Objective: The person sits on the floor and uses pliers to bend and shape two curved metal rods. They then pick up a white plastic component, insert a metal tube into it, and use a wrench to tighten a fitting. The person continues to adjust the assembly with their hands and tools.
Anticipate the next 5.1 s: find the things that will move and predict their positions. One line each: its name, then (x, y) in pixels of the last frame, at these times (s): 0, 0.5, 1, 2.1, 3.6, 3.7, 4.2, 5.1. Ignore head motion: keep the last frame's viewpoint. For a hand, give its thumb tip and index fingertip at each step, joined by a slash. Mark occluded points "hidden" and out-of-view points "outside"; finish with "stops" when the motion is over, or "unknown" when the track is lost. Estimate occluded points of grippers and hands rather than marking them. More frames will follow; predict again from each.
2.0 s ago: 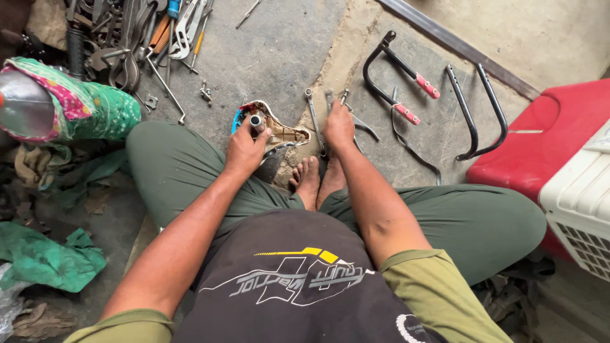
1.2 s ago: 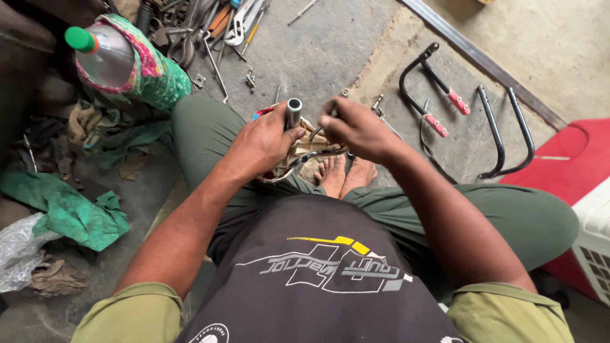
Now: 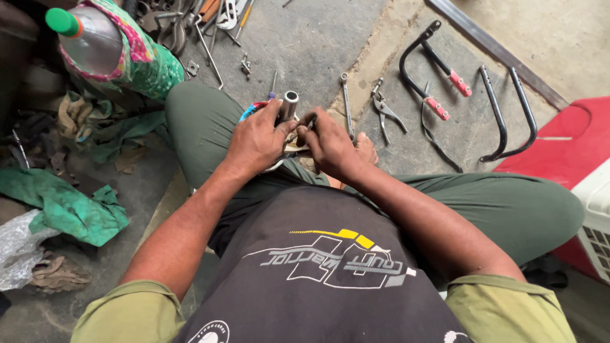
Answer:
small white bicycle saddle with blue trim: (284, 138) (288, 139) (282, 140) (273, 136) (274, 134) (276, 136) (275, 132) (261, 121)
short metal seat post tube: (289, 107) (286, 107) (294, 118) (283, 126) (275, 115) (277, 118) (275, 113) (290, 125)
small thin metal wrench: (305, 124) (308, 119) (308, 111) (303, 105) (306, 133) (304, 116) (279, 145) hidden
left hand: (293, 121)/(280, 112) (292, 121)/(280, 109) (292, 127)/(285, 118) (284, 132)/(279, 124) (279, 124)/(273, 115) (279, 125)/(274, 116) (279, 121)/(272, 117) (291, 132)/(284, 121)
right hand: (299, 132)/(303, 127) (307, 116)/(310, 115) (302, 108)/(303, 117) (297, 103)/(301, 110) (304, 135)/(303, 129) (304, 117)/(306, 115) (290, 164)/(287, 156) (293, 140)/(293, 132)

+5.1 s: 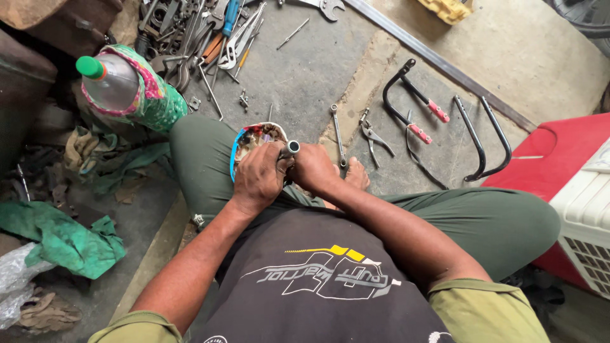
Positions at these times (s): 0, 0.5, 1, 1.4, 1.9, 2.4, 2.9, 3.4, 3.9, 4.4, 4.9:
small white bicycle saddle with blue trim: (262, 148) (261, 144) (260, 145) (258, 145) (266, 184) (261, 170) (258, 161) stops
short metal seat post tube: (289, 151) (289, 146) (291, 146) (285, 149) (276, 176) (278, 171) (276, 170) (276, 169) stops
left hand: (290, 157)/(283, 147) (289, 153)/(281, 145) (288, 156)/(281, 145) (273, 167)/(275, 148) (267, 193)/(271, 178) (265, 186)/(271, 168) (268, 183)/(271, 169) (266, 182)/(269, 168) stops
right hand: (291, 165)/(290, 158) (287, 160)/(287, 156) (290, 163)/(290, 158) (283, 163)/(284, 155) (281, 189)/(267, 165) (279, 187)/(274, 164) (280, 176)/(278, 170) stops

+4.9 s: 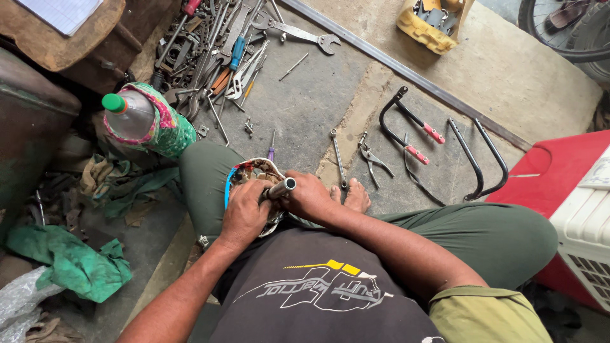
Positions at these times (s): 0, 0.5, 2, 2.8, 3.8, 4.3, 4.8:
small white bicycle saddle with blue trim: (261, 182) (261, 182) (261, 177) (284, 160) (286, 155) (281, 149) (282, 148)
short metal seat post tube: (280, 188) (281, 189) (281, 183) (267, 168) (276, 174) (283, 175) (283, 180)
steel slip-joint pliers: (371, 160) (371, 160) (371, 160) (371, 160) (385, 102) (327, 154) (328, 139)
small thin metal wrench: hidden hidden hidden (316, 145) (353, 171) stops
left hand: (268, 202)/(271, 186) (268, 202)/(271, 187) (270, 196)/(272, 179) (281, 170)/(276, 160) (291, 170)/(281, 158) (285, 171)/(280, 153) (285, 171)/(280, 156)
right hand: (279, 200)/(277, 193) (278, 198)/(279, 189) (280, 195)/(278, 185) (308, 148)/(315, 141) (370, 107)/(375, 99) (338, 180)/(336, 145) (335, 178)/(337, 148)

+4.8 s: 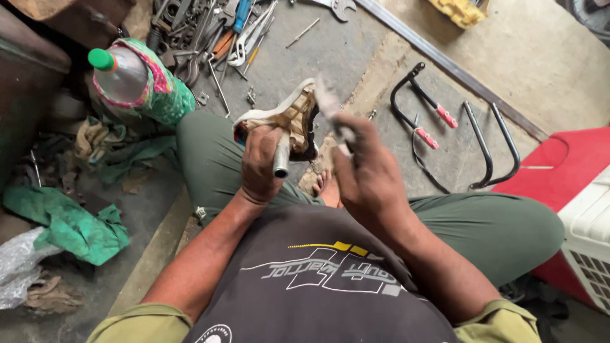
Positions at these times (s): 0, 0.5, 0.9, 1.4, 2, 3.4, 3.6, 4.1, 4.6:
small white bicycle saddle with blue trim: (283, 121) (283, 119) (282, 121) (314, 114) (290, 111) (296, 116) (288, 119) (288, 114) (289, 113)
short metal seat post tube: (282, 155) (281, 155) (280, 155) (324, 160) (297, 157) (298, 160) (292, 161) (293, 156) (293, 156)
steel slip-joint pliers: (333, 114) (342, 113) (340, 120) (365, 93) (342, 125) (318, 150) (328, 142) (338, 129) (363, 137)
left hand: (285, 147)/(280, 130) (282, 150)/(276, 134) (282, 149)/(276, 133) (296, 153)/(292, 138) (287, 123)/(296, 120) (286, 124)/(302, 130) (281, 125)/(299, 130) stops
right hand: (337, 157)/(342, 125) (337, 155)/(347, 125) (344, 153)/(352, 111) (351, 112)/(346, 119) (339, 137)/(348, 120) (325, 164)/(326, 136) (338, 170)/(343, 140) (344, 165)/(351, 140) (353, 164)/(367, 146)

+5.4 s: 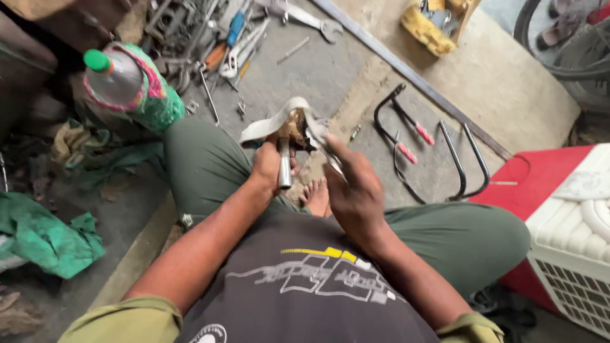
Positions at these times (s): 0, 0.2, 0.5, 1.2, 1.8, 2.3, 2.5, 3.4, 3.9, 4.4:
small white bicycle saddle with blue trim: (284, 125) (278, 119) (277, 128) (286, 143) (290, 151) (292, 154) (291, 155) (290, 145) (319, 154) (303, 160)
short metal seat post tube: (284, 165) (284, 161) (276, 164) (276, 179) (276, 192) (273, 191) (276, 189) hidden hidden hidden
steel slip-joint pliers: (323, 143) (312, 144) (332, 148) (351, 139) (328, 185) (328, 187) (325, 185) (346, 154) (348, 158) (349, 162)
left hand: (274, 126)/(291, 139) (274, 130)/(291, 136) (276, 128)/(288, 137) (278, 145)/(290, 157) (289, 160)/(296, 171) (294, 169)/(295, 178) (292, 169)/(296, 173) (286, 159)/(284, 160) (305, 167)/(299, 162) (304, 184)/(301, 177)
right hand: (328, 171)/(333, 143) (319, 170)/(323, 145) (340, 168)/(342, 149) (345, 161)/(346, 159) (339, 197)/(327, 177) (337, 204)/(333, 205) (330, 197)/(339, 196) (349, 162)/(359, 162) (302, 153)/(311, 124) (293, 170)/(304, 147)

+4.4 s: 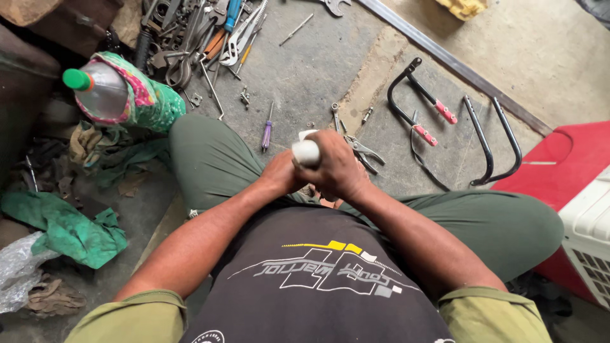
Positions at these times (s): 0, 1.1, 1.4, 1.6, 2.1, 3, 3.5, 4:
small white bicycle saddle with blue trim: (308, 152) (315, 156) (335, 157) (337, 158) (315, 161) (352, 68) (332, 60) (339, 70)
left hand: (312, 176)/(309, 169) (316, 182)/(317, 181) (314, 164)/(313, 165) (312, 161)/(309, 161) (301, 195)/(300, 197) (290, 155)/(282, 147) (290, 146)/(284, 136) (293, 147)/(288, 130)
right hand: (296, 165)/(307, 141) (306, 161)/(316, 141) (322, 129)/(333, 119) (323, 130)/(329, 131) (310, 186)/(318, 162) (363, 69)/(378, 67) (362, 70)/(384, 63) (348, 118)/(355, 112)

